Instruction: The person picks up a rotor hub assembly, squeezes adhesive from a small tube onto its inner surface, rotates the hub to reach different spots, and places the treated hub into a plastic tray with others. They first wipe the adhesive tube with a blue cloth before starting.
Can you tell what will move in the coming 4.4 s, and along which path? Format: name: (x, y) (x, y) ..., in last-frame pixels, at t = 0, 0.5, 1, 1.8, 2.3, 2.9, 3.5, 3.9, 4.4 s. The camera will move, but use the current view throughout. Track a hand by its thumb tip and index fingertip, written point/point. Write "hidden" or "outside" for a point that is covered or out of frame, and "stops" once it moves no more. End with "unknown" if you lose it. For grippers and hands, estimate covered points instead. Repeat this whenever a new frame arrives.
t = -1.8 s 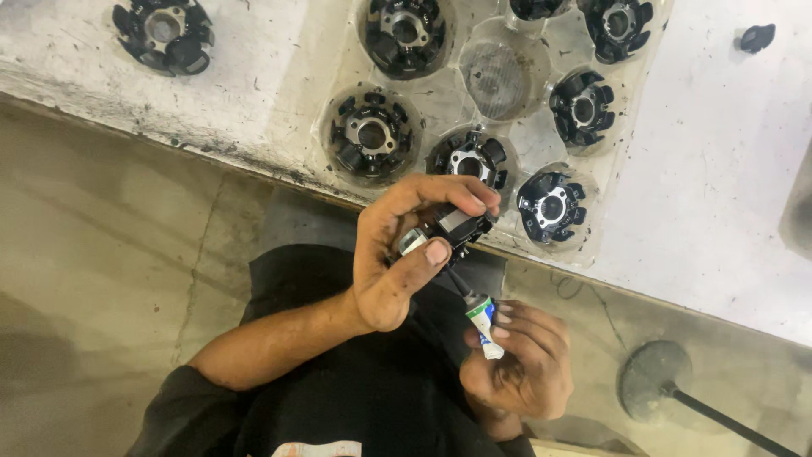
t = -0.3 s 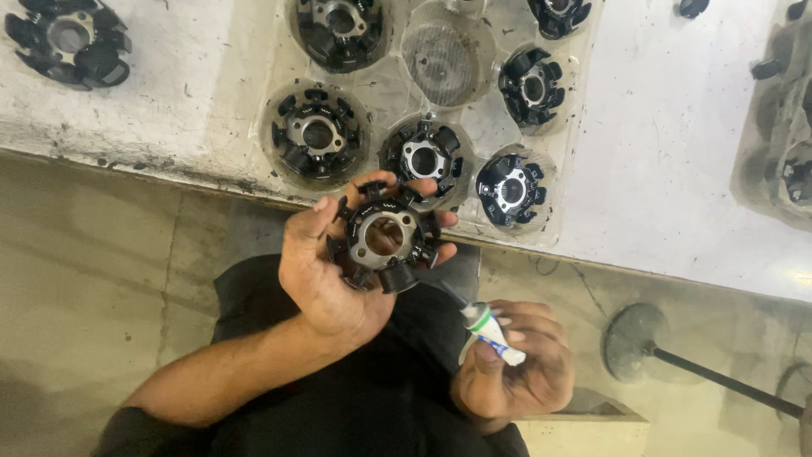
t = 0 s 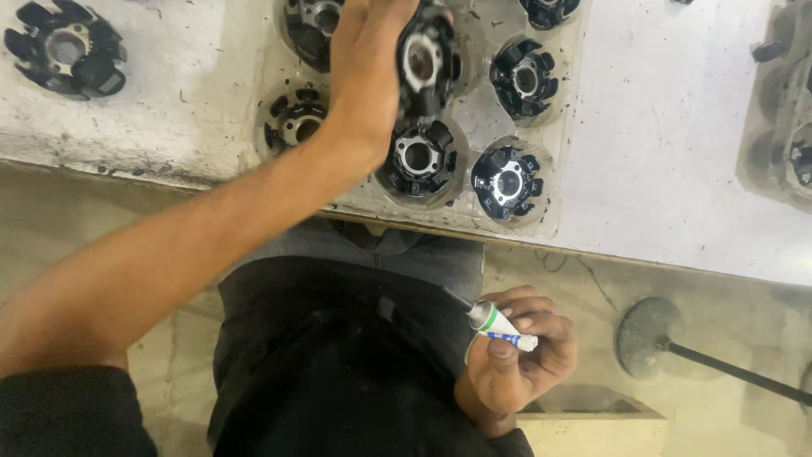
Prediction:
small white adhesive tube: (496, 325) (515, 307) (511, 288) (451, 271) (444, 327) (447, 327) (449, 332) (473, 322) (463, 326)
black rotor hub with metal center: (417, 156) (417, 156) (438, 210) (365, 209) (380, 235) (373, 251) (371, 244) (377, 250) (382, 253)
left hand: (401, 12)/(408, 32) (448, 118)/(438, 101) (432, 262)/(420, 219) (280, 169)/(372, 137) (343, 248)/(397, 217) (312, 247)/(417, 227) (306, 236)/(398, 219) (323, 223)/(379, 198) (334, 221)/(386, 203)
right hand: (501, 339)/(520, 323) (522, 327)/(540, 307) (519, 306)/(526, 275) (462, 284)/(466, 260) (428, 334)/(456, 335) (429, 321)/(457, 329) (429, 332)/(463, 334) (461, 325)/(495, 329) (448, 328)/(482, 334)

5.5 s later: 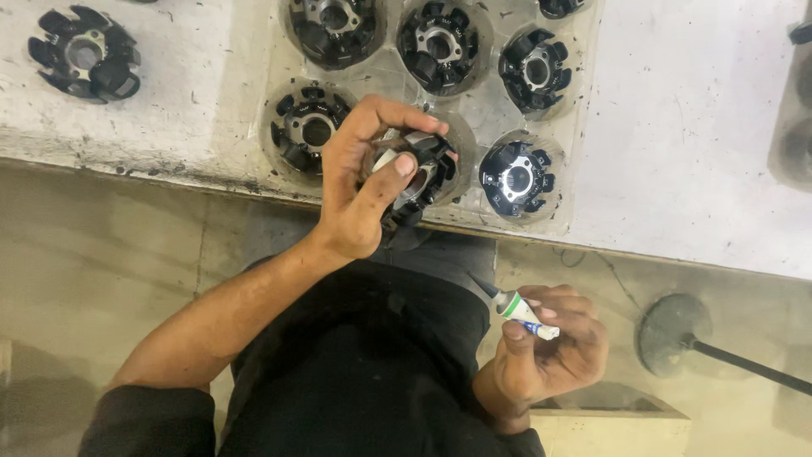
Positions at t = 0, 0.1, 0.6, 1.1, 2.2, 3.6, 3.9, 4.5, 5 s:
small white adhesive tube: (519, 311) (518, 309) (570, 310) (597, 312) (483, 327) (498, 332) (492, 325) (491, 321) (596, 336)
black rotor hub with metal center: (414, 182) (422, 167) (429, 149) stops
black rotor hub with metal center: (516, 178) (516, 178) (523, 182) (541, 266) (435, 250) (426, 240) (429, 245) (430, 242) (464, 202)
left hand: (407, 155)/(421, 134) (433, 139)/(441, 127) (500, 193)/(502, 167) (534, 313)/(516, 268) (397, 272)/(448, 219) (375, 220)/(427, 186) (377, 217)/(431, 189) (381, 209)/(434, 190) (438, 156)/(473, 149)
right hand: (513, 316)/(545, 315) (510, 313)/(543, 313) (567, 316)/(599, 326) (607, 331)/(631, 322) (467, 332)/(499, 354) (482, 336)/(515, 358) (475, 328)/(508, 350) (475, 317)/(507, 344) (597, 343)/(622, 350)

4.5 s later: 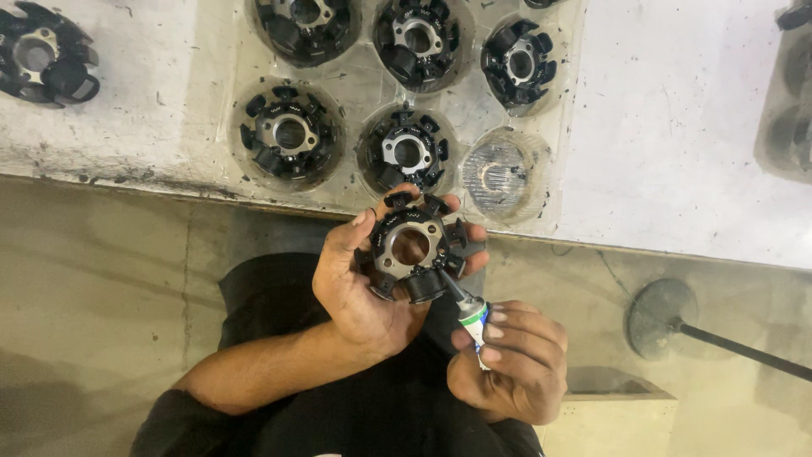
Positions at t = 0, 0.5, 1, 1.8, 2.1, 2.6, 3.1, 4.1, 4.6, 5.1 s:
small white adhesive tube: (475, 324) (582, 336) (570, 332) (587, 305) (587, 288) (490, 308) (482, 322) (470, 320) (472, 319) (479, 323)
black rotor hub with metal center: (410, 246) (448, 205) (515, 191) (504, 172) stops
black rotor hub with metal center: (519, 63) (519, 63) (519, 63) (564, 118) (547, 268) (470, 217) (418, 248) (425, 237) (416, 236) (414, 246)
left hand: (357, 213)/(413, 191) (415, 156)/(452, 147) (511, 171)/(519, 167) (562, 148)/(535, 113) (547, 328)/(514, 261) (400, 198)/(456, 153) (402, 272)/(445, 209) (412, 236)/(452, 207) (374, 210)/(424, 186) (363, 216)/(418, 192)
right hand: (459, 321)/(491, 348) (583, 343)/(608, 349) (576, 341)/(604, 346) (610, 324)/(618, 308) (600, 314)/(607, 288) (498, 326)/(515, 307) (469, 324)/(499, 335) (467, 315)/(488, 326) (466, 313)/(489, 325) (466, 320)/(498, 332)

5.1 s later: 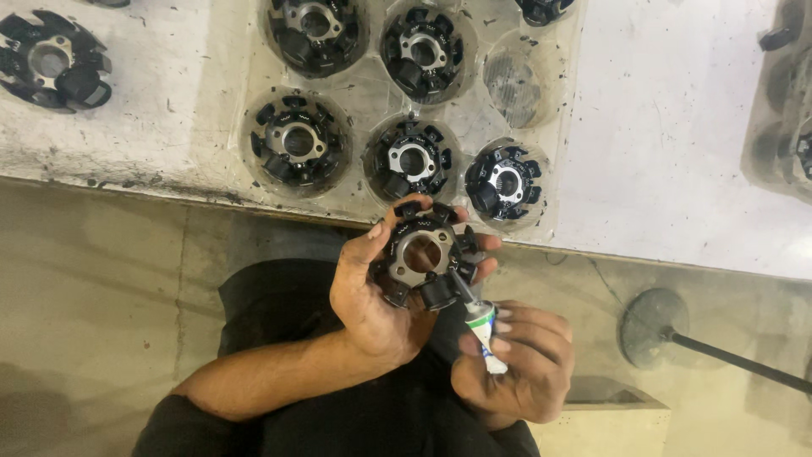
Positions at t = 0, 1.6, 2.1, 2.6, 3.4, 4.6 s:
small white adhesive tube: (483, 330) (514, 337) (511, 301) (501, 311) (397, 348) (461, 331)
black rotor hub with metal center: (422, 254) (529, 88) (523, 82) stops
black rotor hub with metal center: hidden hidden hidden hidden (306, 258) (429, 255)
left hand: (372, 224)/(425, 201) (534, 41)/(538, 38) unknown
right hand: (471, 327)/(502, 339) (520, 344)/(535, 341) (506, 309)/(532, 307) (494, 325)/(523, 313) (380, 357)/(416, 355) (456, 322)/(481, 335)

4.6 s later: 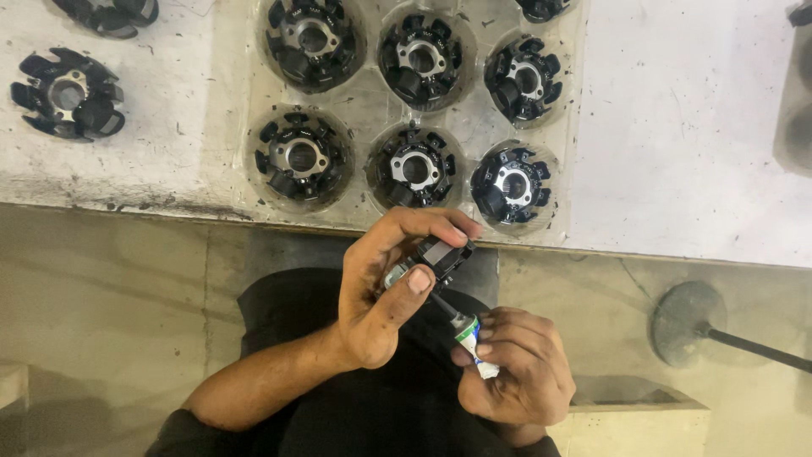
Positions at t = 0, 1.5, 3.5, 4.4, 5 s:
small white adhesive tube: (469, 339) (482, 326) (492, 286) (444, 317) (447, 325)
left hand: (423, 276)/(449, 244) (376, 228)/(421, 209) outside (375, 264)/(403, 220) (385, 261)/(412, 227)
right hand: (465, 329)/(490, 343) (473, 325)/(502, 332) (471, 289)/(512, 291) (437, 319)/(462, 322) (446, 321)/(463, 327)

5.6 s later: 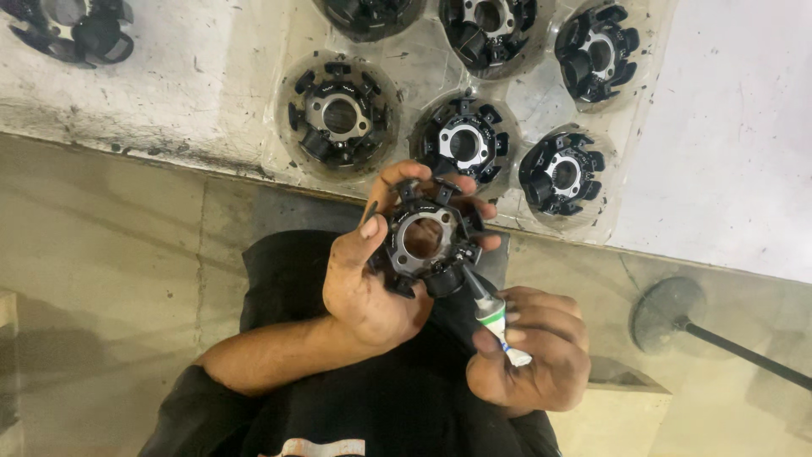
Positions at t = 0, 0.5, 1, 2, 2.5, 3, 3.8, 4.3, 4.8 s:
small white adhesive tube: (495, 324) (495, 318) (492, 326) (491, 316) (482, 298) (502, 297) (490, 313) (483, 332) (478, 334)
black rotor hub with metal center: hidden hidden hidden hidden hidden hidden (427, 211) (439, 274) (448, 286)
right hand: (483, 323)/(521, 330) (479, 314)/(517, 329) (473, 322)/(509, 331) (483, 315)/(510, 324) (474, 300)/(501, 303) (487, 299)/(516, 311) (469, 315)/(507, 336) (474, 334)/(503, 348) (475, 332)/(500, 344)

